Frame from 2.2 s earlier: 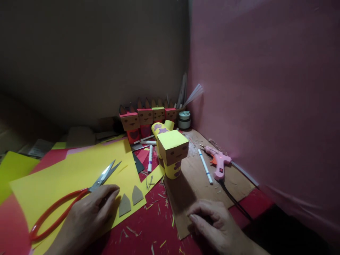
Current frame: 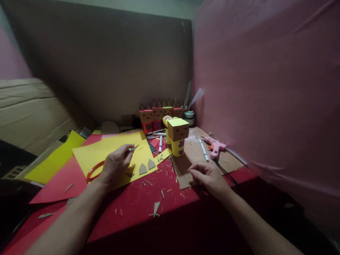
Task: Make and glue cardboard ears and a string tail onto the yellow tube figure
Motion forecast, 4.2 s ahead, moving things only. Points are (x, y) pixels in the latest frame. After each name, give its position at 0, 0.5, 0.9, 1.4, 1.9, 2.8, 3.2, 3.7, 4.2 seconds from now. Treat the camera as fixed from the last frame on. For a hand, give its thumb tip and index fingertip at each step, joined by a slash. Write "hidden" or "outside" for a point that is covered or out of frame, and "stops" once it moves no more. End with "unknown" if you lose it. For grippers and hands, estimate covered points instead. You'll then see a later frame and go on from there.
white marker with purple band: (160, 144) (160, 144) (147, 130) (183, 165) (182, 166) (184, 168) (182, 173) stops
left hand: (135, 152)/(137, 150) (164, 143)/(161, 139) (149, 140)/(148, 141) (166, 174)/(169, 176) (166, 180)/(169, 182) (174, 178)/(176, 184) (173, 186)/(177, 189) unknown
right hand: (189, 170)/(190, 174) (188, 170)/(190, 178) (191, 171)/(190, 179) (176, 161)/(172, 170) (170, 165)/(172, 171) (174, 172)/(175, 169) (172, 171)/(173, 176) (174, 178)/(174, 182) (173, 177)/(172, 181)

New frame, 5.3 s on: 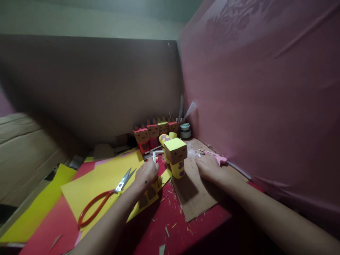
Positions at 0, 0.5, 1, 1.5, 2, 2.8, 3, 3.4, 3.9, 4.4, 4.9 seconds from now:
white marker with purple band: (154, 157) (163, 164) stops
thin white marker with blue band: hidden (213, 188) (199, 196) (192, 193) (189, 192) (182, 181) (164, 179) (166, 180) (164, 181) stops
left hand: (160, 165)/(156, 161) (162, 178)/(164, 174) (178, 206)/(178, 215) (176, 211)/(179, 213) (177, 210)/(179, 219) (148, 214)/(155, 210) (140, 203)/(148, 198) (145, 208)/(153, 199) (143, 210)/(152, 195) stops

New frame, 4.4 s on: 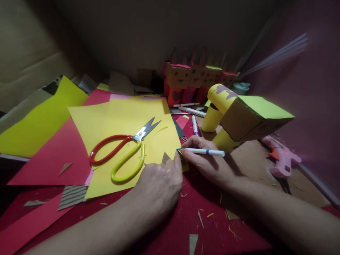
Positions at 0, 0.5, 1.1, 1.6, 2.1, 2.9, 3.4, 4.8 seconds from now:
thin white marker with blue band: (201, 151) (202, 153) (202, 152) (202, 152) (211, 151) (214, 153) (226, 158) (262, 209)
pointed cardboard ear: hidden hidden hidden hidden (179, 158) (179, 159) (194, 178) (200, 205)
left hand: (168, 173)/(176, 156) (169, 172)/(176, 157) (169, 171)/(176, 157) (169, 171)/(177, 156) (166, 171)/(178, 153) (167, 171)/(175, 162) (191, 199)/(191, 187) (184, 217)/(197, 196)
right hand: (182, 151)/(184, 153) (182, 152)/(186, 155) (182, 153)/(185, 155) (182, 152)/(184, 155) (188, 149)/(191, 152) (189, 151)/(191, 154) (197, 151)/(199, 154) (219, 192)/(218, 190)

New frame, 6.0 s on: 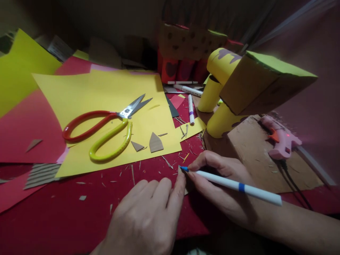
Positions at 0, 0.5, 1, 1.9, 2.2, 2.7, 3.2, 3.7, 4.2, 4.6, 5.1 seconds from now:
thin white marker with blue band: (231, 184) (236, 188) (234, 187) (239, 189) (243, 194) (243, 193) (246, 191) (243, 191) (239, 189) (246, 193) (244, 191)
left hand: (172, 203)/(182, 177) (177, 205)/(183, 173) (173, 200)/(181, 175) (172, 197)/(179, 176) (173, 197)/(181, 172) (173, 198)/(180, 170) (173, 197)/(180, 171) (172, 196)/(180, 171) (173, 197)/(180, 171) (175, 200)/(182, 173) (173, 196)/(181, 170)
right hand: (191, 174)/(192, 177) (194, 176)/(195, 181) (192, 173)/(193, 179) (193, 172)/(194, 180) (196, 177)/(195, 183) (195, 175)/(196, 181) (196, 172)/(198, 181) (196, 174)/(196, 181) (193, 175)/(193, 180) (199, 176)/(199, 185) (197, 174)/(197, 181)

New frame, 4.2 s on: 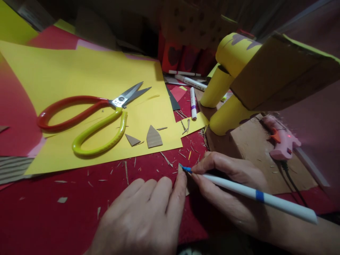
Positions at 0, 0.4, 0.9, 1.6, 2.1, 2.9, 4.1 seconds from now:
thin white marker with blue band: (249, 193) (256, 197) (255, 195) (252, 193) (261, 195) (263, 198) (263, 198)
right hand: (196, 174)/(196, 181) (202, 176)/(202, 186) (200, 174)/(200, 182) (196, 173)/(196, 181) (202, 171)/(202, 183) (205, 175)/(206, 187) (206, 176)/(206, 188)

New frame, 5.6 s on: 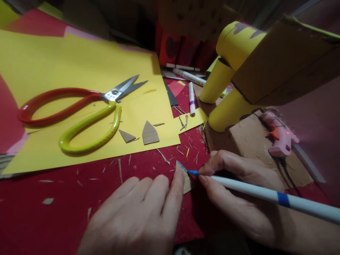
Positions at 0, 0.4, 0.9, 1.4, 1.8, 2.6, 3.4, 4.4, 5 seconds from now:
thin white marker with blue band: (268, 195) (269, 194) (274, 196) (269, 198) (268, 197) (271, 198) (276, 194) stops
left hand: (172, 198)/(180, 167) (177, 200)/(180, 169) (179, 199)/(181, 169) (174, 198)/(181, 169) (185, 195)/(182, 170) (183, 208)/(181, 171) (183, 206)/(182, 172) (182, 207)/(181, 173) (179, 199)/(181, 171)
right hand: (208, 172)/(209, 187) (209, 173)/(210, 187) (212, 174)/(211, 187) (207, 174)/(207, 187) (207, 174)/(208, 188) (210, 178)/(209, 190) (212, 179)/(214, 191) (213, 183)/(214, 194) (214, 182)/(215, 195)

